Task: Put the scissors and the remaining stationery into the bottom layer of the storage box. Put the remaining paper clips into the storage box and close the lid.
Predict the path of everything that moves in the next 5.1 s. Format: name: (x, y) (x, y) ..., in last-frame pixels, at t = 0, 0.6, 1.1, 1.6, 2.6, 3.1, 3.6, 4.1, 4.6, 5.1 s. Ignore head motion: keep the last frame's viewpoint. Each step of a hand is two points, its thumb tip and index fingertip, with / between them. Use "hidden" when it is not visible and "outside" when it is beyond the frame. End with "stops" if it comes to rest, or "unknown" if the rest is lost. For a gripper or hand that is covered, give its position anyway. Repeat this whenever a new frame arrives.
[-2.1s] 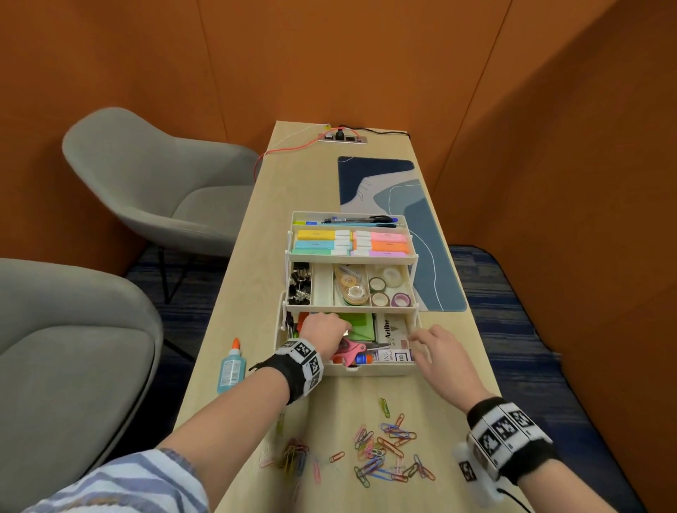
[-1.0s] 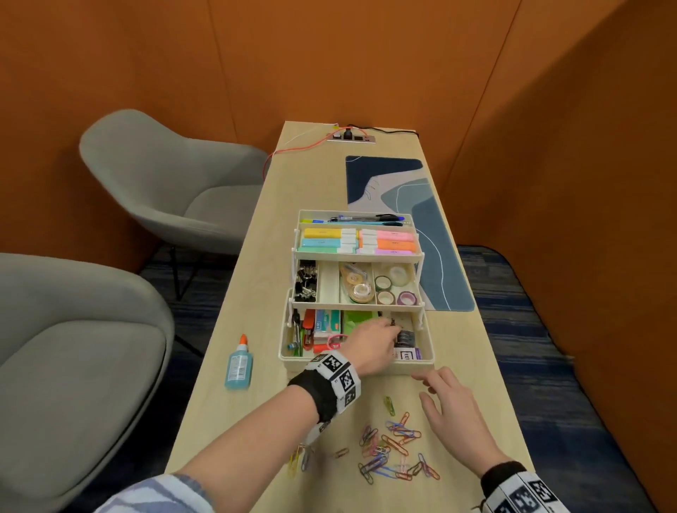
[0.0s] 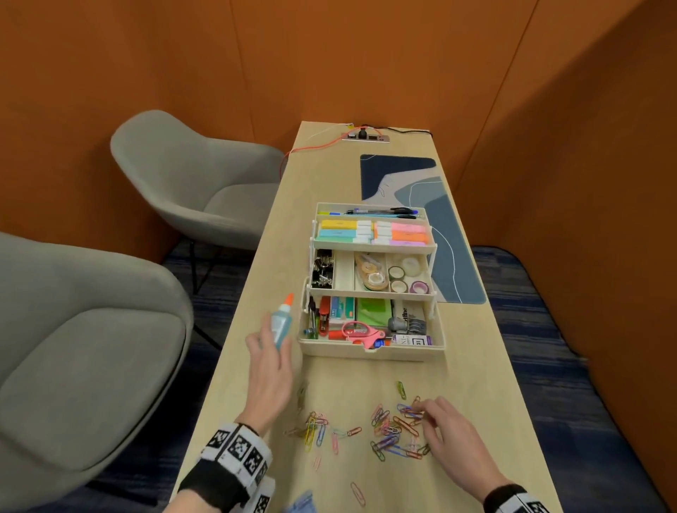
blue glue bottle with orange cap: (281, 323) (411, 314) (393, 309) stops
small bunch of colored paper clips: (313, 428) (313, 428) (313, 428) (313, 428) (308, 411) (311, 409) (348, 279) (344, 274) hidden hidden
bunch of colored paper clips: (396, 434) (396, 434) (396, 434) (396, 434) (397, 425) (408, 416) (415, 413) (378, 331) (346, 275) (346, 271)
left hand: (289, 334)/(273, 308) (403, 324)/(410, 299) (416, 329)/(408, 312) (340, 346)/(348, 344) (313, 409)/(319, 402) (319, 402)/(322, 400) (350, 268)/(351, 267) (304, 291)/(313, 282) (282, 368)/(293, 364) (355, 292)/(364, 274)
right hand: (420, 422)/(407, 413) (438, 433)/(425, 425) (437, 423)/(422, 418) (432, 455)/(438, 415) (403, 428)/(396, 410) (418, 428)/(413, 425) (420, 425)/(411, 420) (379, 328)/(371, 322) (345, 269)/(346, 257) (391, 321)/(376, 315)

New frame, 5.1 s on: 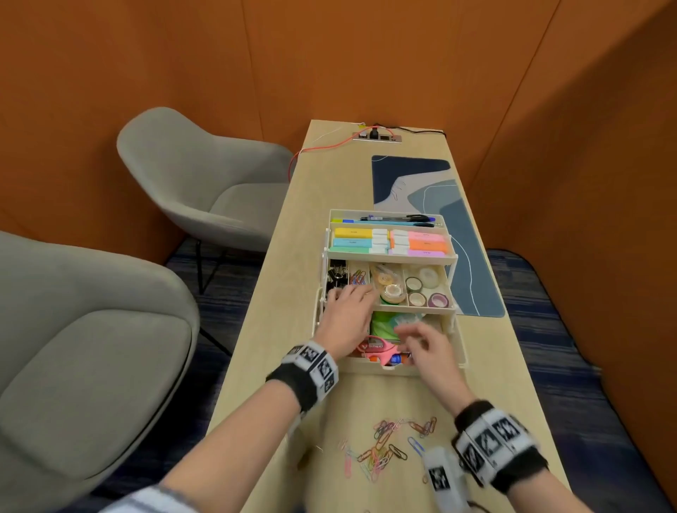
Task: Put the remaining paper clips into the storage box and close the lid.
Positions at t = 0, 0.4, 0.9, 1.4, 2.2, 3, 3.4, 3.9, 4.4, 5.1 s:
bunch of pink paper clips: hidden hidden hidden hidden (390, 437) (413, 432) (399, 352) (361, 277) hidden hidden
left hand: (371, 307)/(380, 287) (373, 300)/(373, 295) (361, 308)/(361, 288) (358, 301)/(357, 296) (301, 441)/(328, 422) (348, 334)/(360, 333) (354, 276)/(365, 275) (329, 342)/(340, 341) (326, 427)/(325, 397) (347, 443)/(360, 439)
right hand: (410, 340)/(394, 332) (455, 423)/(438, 416) (463, 442)/(447, 436) (452, 453)/(443, 431) (396, 436)/(389, 437) (412, 425)/(410, 417) (398, 341)/(397, 333) (372, 275)/(364, 268) (394, 371)/(381, 365) outside/(411, 499)

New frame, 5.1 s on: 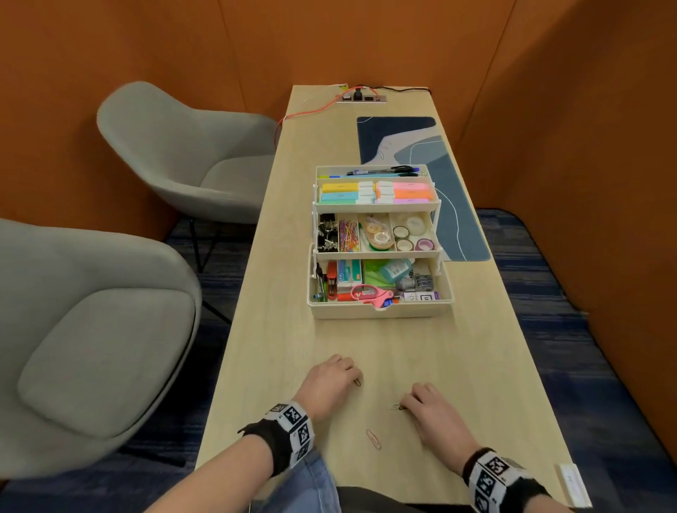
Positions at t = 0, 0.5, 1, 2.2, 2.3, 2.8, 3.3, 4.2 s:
left hand: (347, 377)/(359, 374) (336, 362)/(345, 361) (316, 394)/(339, 368) (355, 302)/(361, 301) (358, 261)/(361, 258) (336, 227)/(343, 223) (323, 363)/(326, 354) (323, 384)/(335, 376)
right hand: (422, 434)/(406, 419) (417, 390)/(410, 387) (423, 408)/(410, 384) (434, 385)/(423, 384) (436, 380)/(424, 375) (385, 268)/(378, 259) (374, 249)/(361, 237) (422, 403)/(401, 392)

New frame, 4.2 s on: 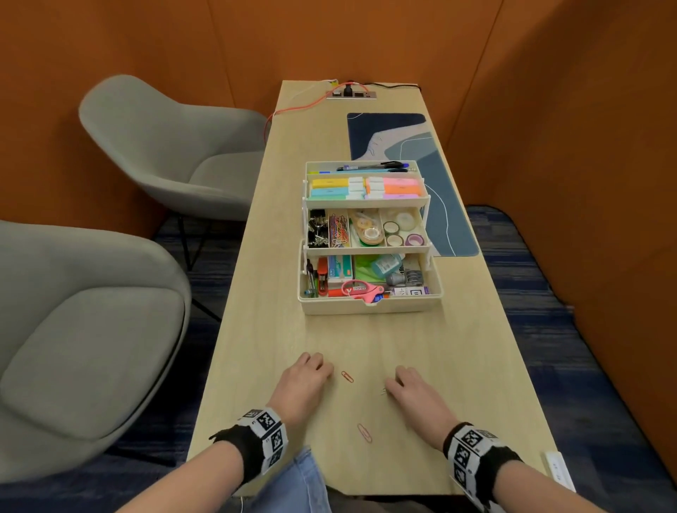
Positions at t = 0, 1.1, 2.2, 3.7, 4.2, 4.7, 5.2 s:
left hand: (314, 379)/(326, 372) (326, 408)/(349, 389) (345, 288)/(352, 285) (324, 391)/(339, 366) (303, 413)/(326, 385) (295, 407)/(317, 388) (293, 393)/(324, 368)
right hand: (412, 396)/(391, 386) (412, 397)/(406, 394) (413, 392)/(405, 389) (360, 365)/(346, 339) (411, 448)/(378, 411) (423, 436)/(404, 422) (422, 427)/(404, 421)

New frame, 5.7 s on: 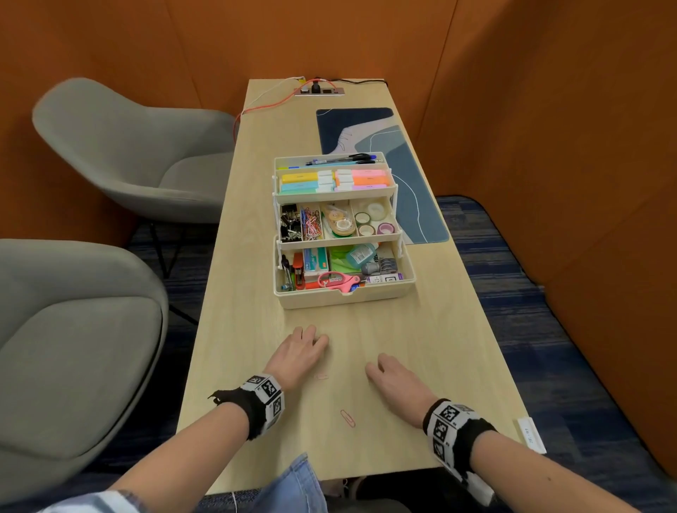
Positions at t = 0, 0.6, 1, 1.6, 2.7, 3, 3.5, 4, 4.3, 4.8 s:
left hand: (291, 370)/(313, 346) (304, 371)/(317, 377) (314, 359)/(317, 374) (309, 365)/(319, 360) (301, 274)/(303, 293) (301, 223)/(310, 230) (299, 206)/(309, 214) (256, 213)/(272, 216) (245, 241)/(255, 246) (260, 248)/(269, 272)
right hand: (389, 383)/(374, 374) (398, 437)/(383, 411) (405, 426)/(396, 417) (373, 382)/(375, 400) (380, 352)/(390, 362) (387, 327)/(386, 342) (372, 295)/(365, 308) (310, 199)/(308, 200) (386, 205)/(384, 198) (421, 259)/(405, 280)

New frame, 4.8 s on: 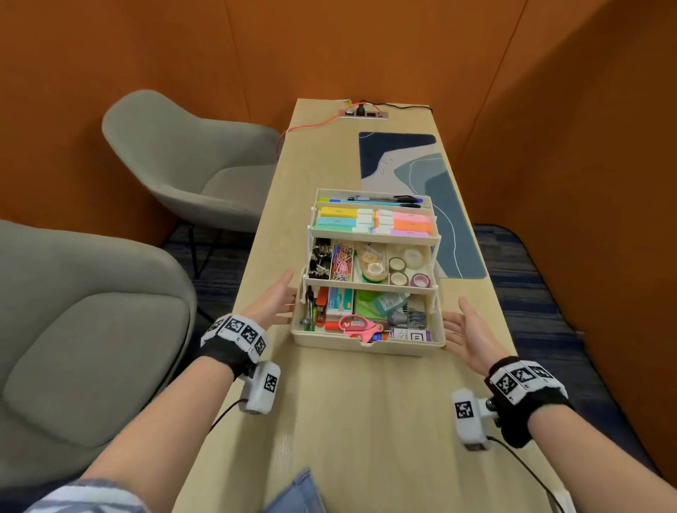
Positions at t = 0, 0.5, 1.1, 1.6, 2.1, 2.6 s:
white tiered storage box: (371, 272) (373, 306) (373, 306) (373, 324) (373, 344) (373, 339)
clear box lid with white handle: hidden hidden hidden (377, 237) (377, 320) (375, 323)
left hand: (293, 269)/(299, 293) (283, 296)/(296, 332) (295, 229)/(315, 265) (274, 235)/(302, 253) (267, 302)/(293, 313) (332, 324)/(308, 317)
right hand: (458, 299)/(437, 318) (463, 321)/(446, 351) (452, 242)/(429, 273) (475, 246)/(445, 264) (482, 325)/(454, 331) (437, 349)/(434, 344)

